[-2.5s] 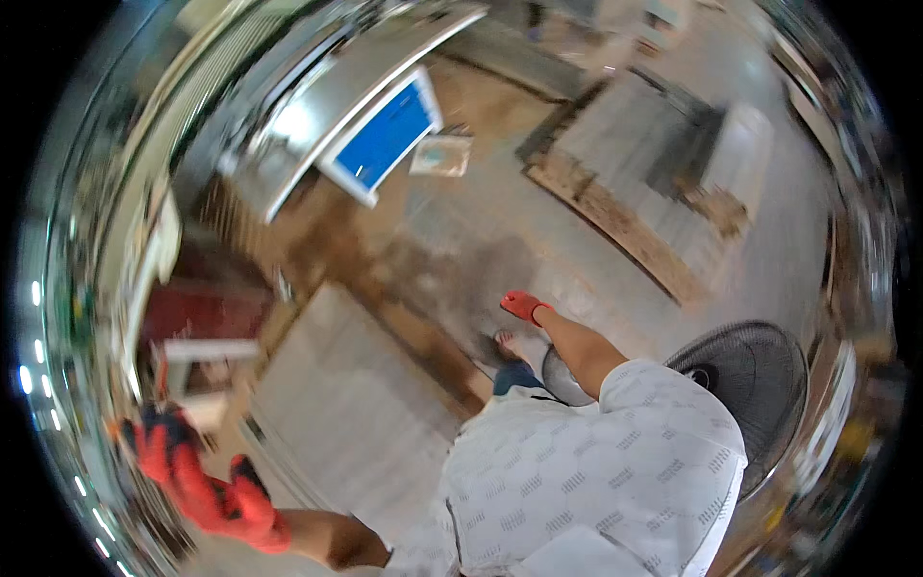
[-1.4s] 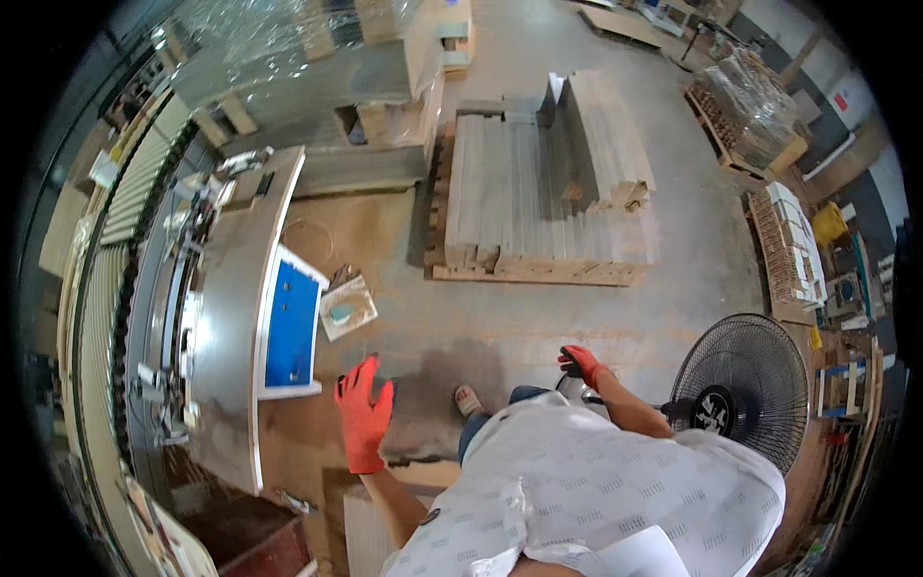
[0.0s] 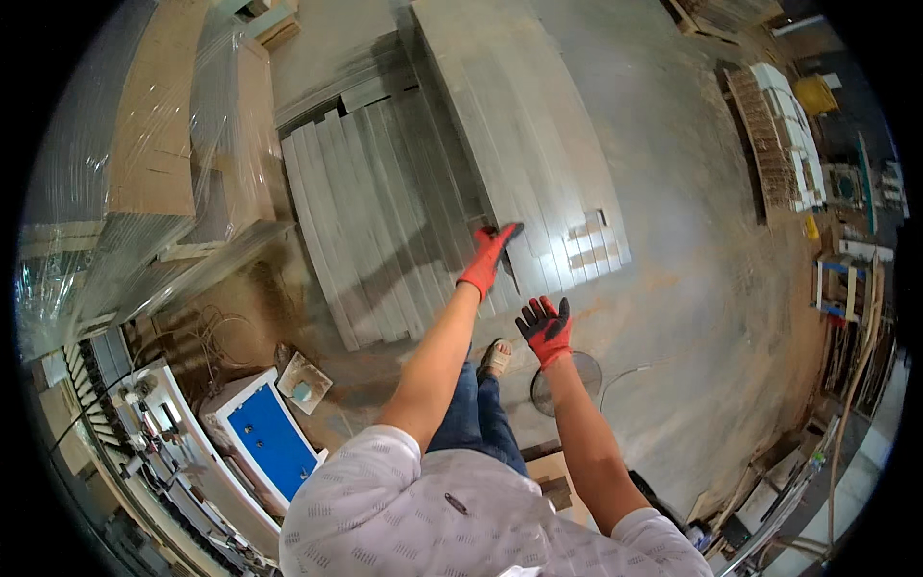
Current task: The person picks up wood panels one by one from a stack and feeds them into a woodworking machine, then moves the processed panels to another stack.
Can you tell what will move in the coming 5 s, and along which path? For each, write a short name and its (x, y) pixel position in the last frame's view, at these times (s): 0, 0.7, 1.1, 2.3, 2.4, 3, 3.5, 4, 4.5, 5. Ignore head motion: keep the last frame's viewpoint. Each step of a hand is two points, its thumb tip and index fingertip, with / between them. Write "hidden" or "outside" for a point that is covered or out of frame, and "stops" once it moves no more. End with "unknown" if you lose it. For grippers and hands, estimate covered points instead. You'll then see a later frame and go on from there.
bundle of long grey wood panels: (464, 144) (453, 130) (471, 148) (499, 257) (499, 266) (495, 282) (480, 339) (421, 399) (350, 449) (288, 480)
left hand: (511, 256)/(505, 221) (491, 238)/(492, 228) (501, 267)/(499, 246) (421, 135)/(443, 112) (418, 147)/(443, 120) (442, 159)/(453, 136) (380, 216)/(386, 207) (276, 395)/(289, 382) (284, 515)/(285, 503) (304, 563)/(300, 553)
right hand: (567, 299)/(542, 296) (539, 265)/(514, 266) (536, 286)/(514, 276) (567, 404)/(545, 395) (568, 410)/(546, 400) (565, 416)/(548, 405) (610, 432)/(594, 428) (622, 356)/(605, 360) (457, 275)/(448, 298) (218, 332)/(232, 342)

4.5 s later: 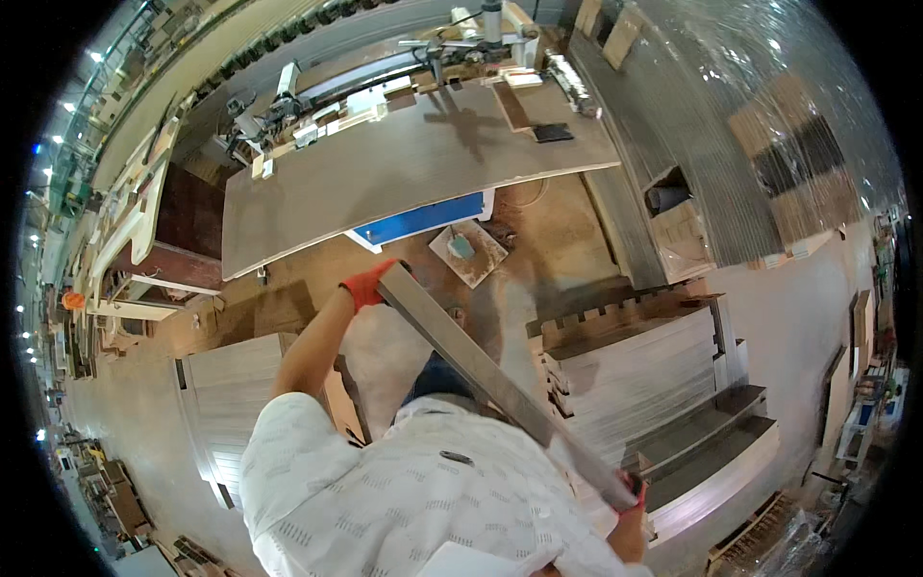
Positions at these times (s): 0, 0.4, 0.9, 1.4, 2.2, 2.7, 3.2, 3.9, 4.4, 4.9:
bundle of long grey wood panels: (495, 382) (448, 291) (410, 234) (412, 234) (407, 219) (424, 216) (419, 230) (439, 226) (435, 217) (441, 205)
left hand: (391, 266)/(405, 268) (272, 243)/(289, 239) (257, 279)/(260, 267) (227, 248)/(237, 244) (213, 243)/(235, 229) (237, 232)/(266, 224) (272, 153)/(269, 137) (367, 136)/(363, 120) (372, 122)/(365, 111) (373, 122)/(363, 114)
right hand: (643, 480)/(626, 473) (645, 280)/(626, 285) (568, 149)/(563, 156) (589, 131)/(581, 143) (590, 134)/(568, 135) (591, 146)/(572, 145) (593, 191)/(591, 192) (543, 186)/(542, 194) (538, 179)/(541, 188) (535, 178)/(541, 190)

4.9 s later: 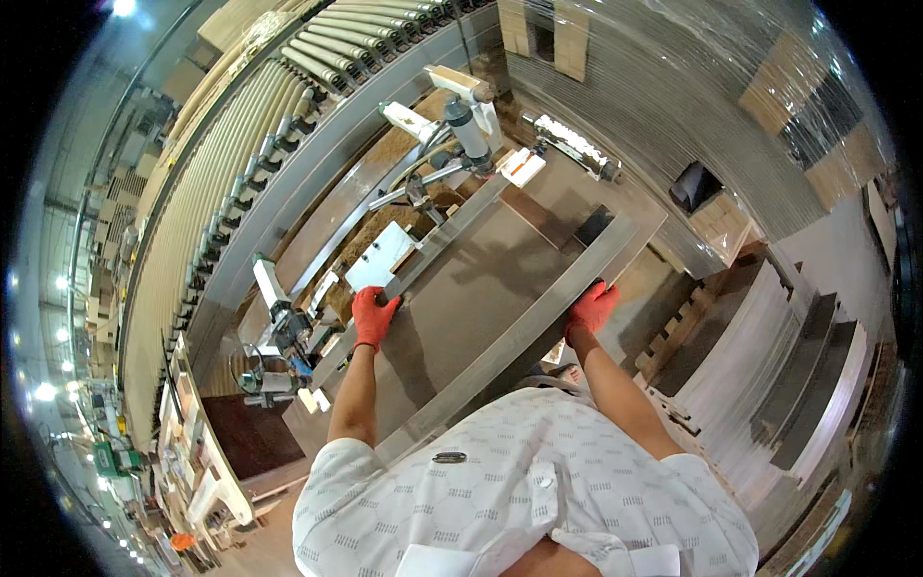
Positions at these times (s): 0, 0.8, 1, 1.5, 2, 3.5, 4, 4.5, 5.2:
bundle of long grey wood panels: (516, 340) (507, 331) (526, 339) (516, 355) (512, 338) (507, 351) (493, 364) stops
long grey wood panel: (411, 271) (415, 266) (390, 290) (376, 299) (377, 293) (396, 281) (413, 330) (396, 352) (405, 351)
long grey wood panel: hidden hidden hidden hidden hidden hidden (516, 341) (489, 366) (432, 315)
left hand: (399, 297)/(382, 291) (412, 279)/(390, 278) (421, 280)/(397, 277) (424, 276)/(399, 273) (420, 277)/(397, 275) (407, 289)/(393, 277) (433, 337)/(425, 311) (438, 341)/(425, 325) (420, 347)/(402, 326)
right hand: (602, 282)/(609, 284) (599, 275)/(596, 277) (602, 282)/(597, 280) (613, 269)/(612, 277) (630, 286)/(636, 283) (515, 370)/(492, 342) (525, 359)/(504, 335) (530, 354)/(509, 331) (459, 319)/(449, 296)

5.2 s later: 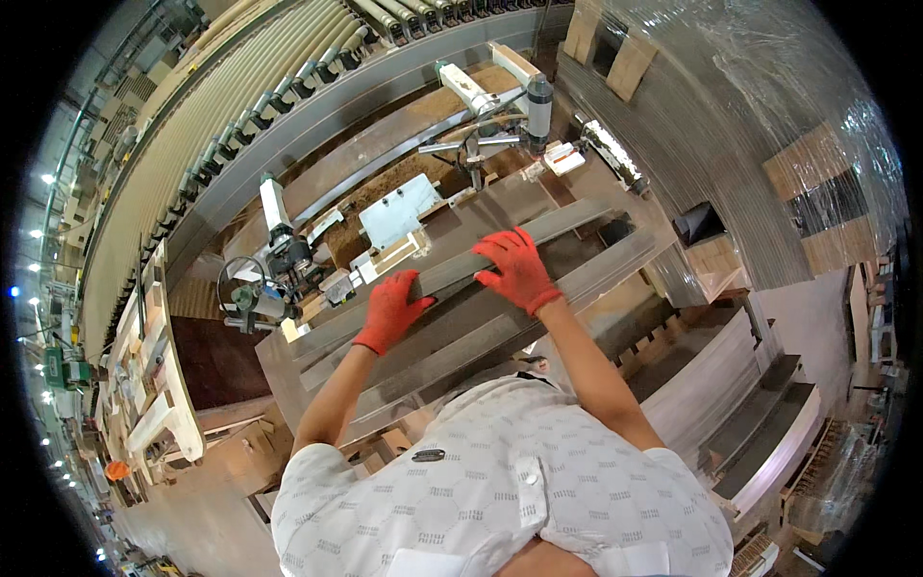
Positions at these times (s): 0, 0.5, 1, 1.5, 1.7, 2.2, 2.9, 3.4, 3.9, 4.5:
long grey wood panel: (440, 314) (440, 314) (440, 314) (440, 314) (447, 284) (444, 300) stops
long grey wood panel: (454, 270) (420, 237) (424, 231) (428, 228) (431, 225) (426, 234) (419, 233) (420, 223) (424, 229) (426, 231)
left hand: (432, 300)/(418, 276) (404, 264)/(393, 243) (408, 254)/(394, 239) (428, 242)/(407, 236) (431, 240)/(407, 236) (431, 242)/(408, 238) (434, 239)/(410, 235) (432, 232)/(409, 228) (429, 242)/(412, 226) (418, 247)/(406, 230)
right hand: (482, 279)/(480, 254) (516, 296)/(521, 276) (515, 298)/(521, 276) (479, 303)/(477, 282) (479, 270)/(472, 258) (495, 266)/(485, 258) (499, 351)/(486, 311) (494, 337)/(490, 304) (493, 344)/(493, 308) (495, 348)/(493, 313)

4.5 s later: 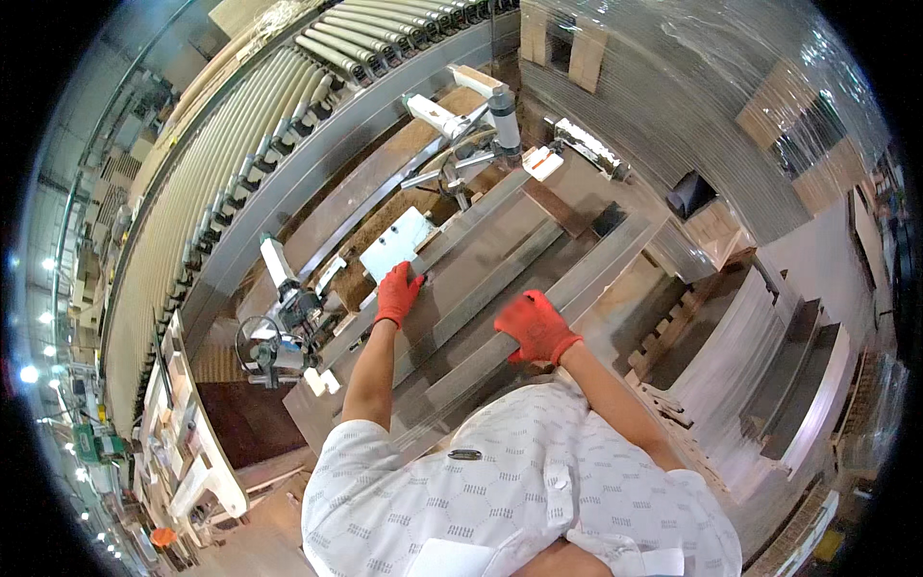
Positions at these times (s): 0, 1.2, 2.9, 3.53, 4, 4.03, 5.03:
long grey wood panel: (425, 260) (454, 320) stops
long grey wood panel: (541, 313) (536, 315) (424, 260) (419, 267) (414, 266) (414, 265) (400, 265)
left hand: (421, 277)/(407, 263) (456, 348)/(442, 324) (433, 269)/(408, 266) (433, 271)/(405, 269) (432, 270)/(405, 266) (432, 269)/(405, 266) (430, 259)/(406, 256)
right hand: (512, 360)/(503, 326) (548, 333)/(532, 307) (523, 351)/(510, 322) (523, 351)/(510, 324) (523, 349)/(510, 322) (522, 348)/(509, 321) (518, 337)/(505, 311)

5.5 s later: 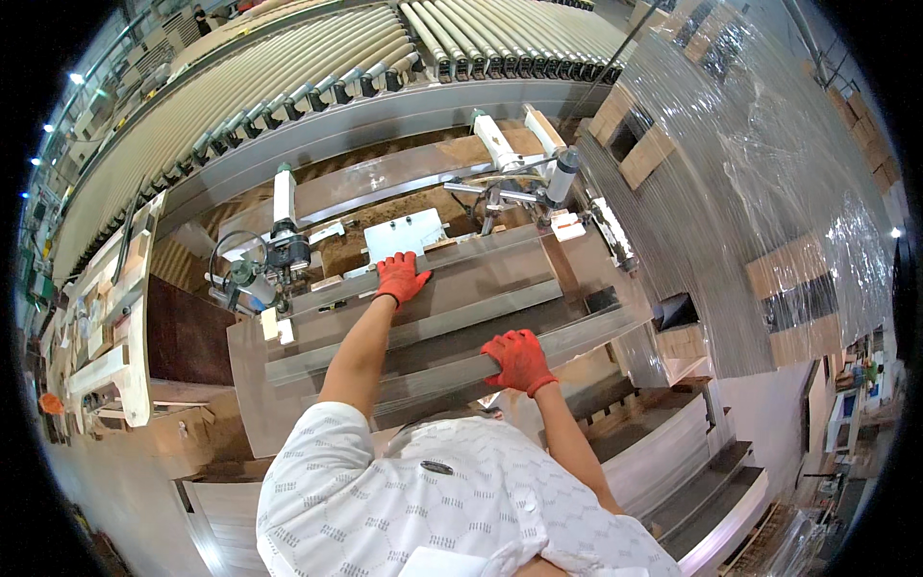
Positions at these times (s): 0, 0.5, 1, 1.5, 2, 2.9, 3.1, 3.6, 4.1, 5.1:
long grey wood panel: (414, 267) (417, 270) (429, 273) (422, 331) stops
long grey wood panel: hidden hidden (490, 364) (484, 369) (472, 333) (428, 266) (425, 264) (412, 267) stops
left hand: (429, 275)/(411, 258) (421, 280)/(411, 262) (419, 288)/(414, 266) (407, 350)/(404, 322) (452, 359)/(444, 324) (399, 282)/(391, 265) (408, 284)/(394, 267) (418, 277)/(393, 264) (422, 280)/(395, 265) (425, 276)/(409, 260)
right hand: (488, 380)/(486, 353) (489, 382)/(486, 356) (484, 384)/(485, 357) (489, 385)/(484, 355) (484, 349)/(483, 319) (484, 362)/(494, 338) (480, 381)/(483, 347) (492, 376)/(481, 357) stops

